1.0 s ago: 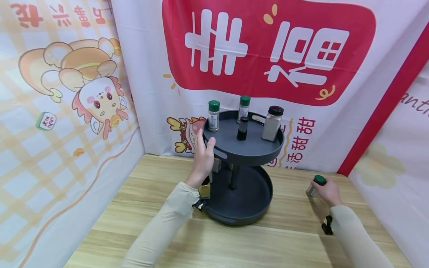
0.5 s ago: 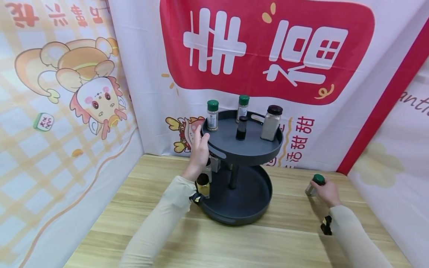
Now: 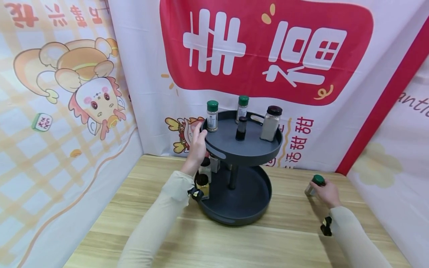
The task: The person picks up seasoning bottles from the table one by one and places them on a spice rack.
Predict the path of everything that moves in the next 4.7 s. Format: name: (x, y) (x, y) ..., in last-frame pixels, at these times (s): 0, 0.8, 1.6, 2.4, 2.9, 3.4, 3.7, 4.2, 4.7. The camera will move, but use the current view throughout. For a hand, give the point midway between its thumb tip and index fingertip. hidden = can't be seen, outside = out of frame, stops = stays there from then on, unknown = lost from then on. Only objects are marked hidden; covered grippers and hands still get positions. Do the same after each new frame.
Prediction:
green-capped seasoning bottle: (314, 185) (315, 185) (313, 177) (308, 168) (307, 161) (308, 156) (308, 151) (309, 144) (308, 135)
right hand: (311, 184) (311, 184) (308, 174) (304, 165) (302, 158) (302, 151) (303, 146) (304, 139) (304, 130)

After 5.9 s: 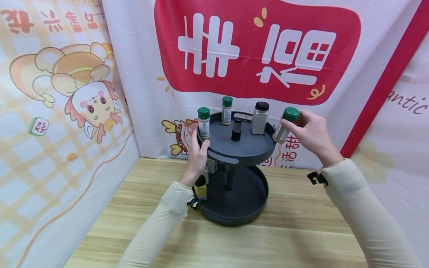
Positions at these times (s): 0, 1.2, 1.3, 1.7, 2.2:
green-capped seasoning bottle: (286, 124) (273, 128) (272, 128) (270, 133) (269, 136)
right hand: (281, 119) (268, 123) (267, 125) (265, 130) (265, 133)

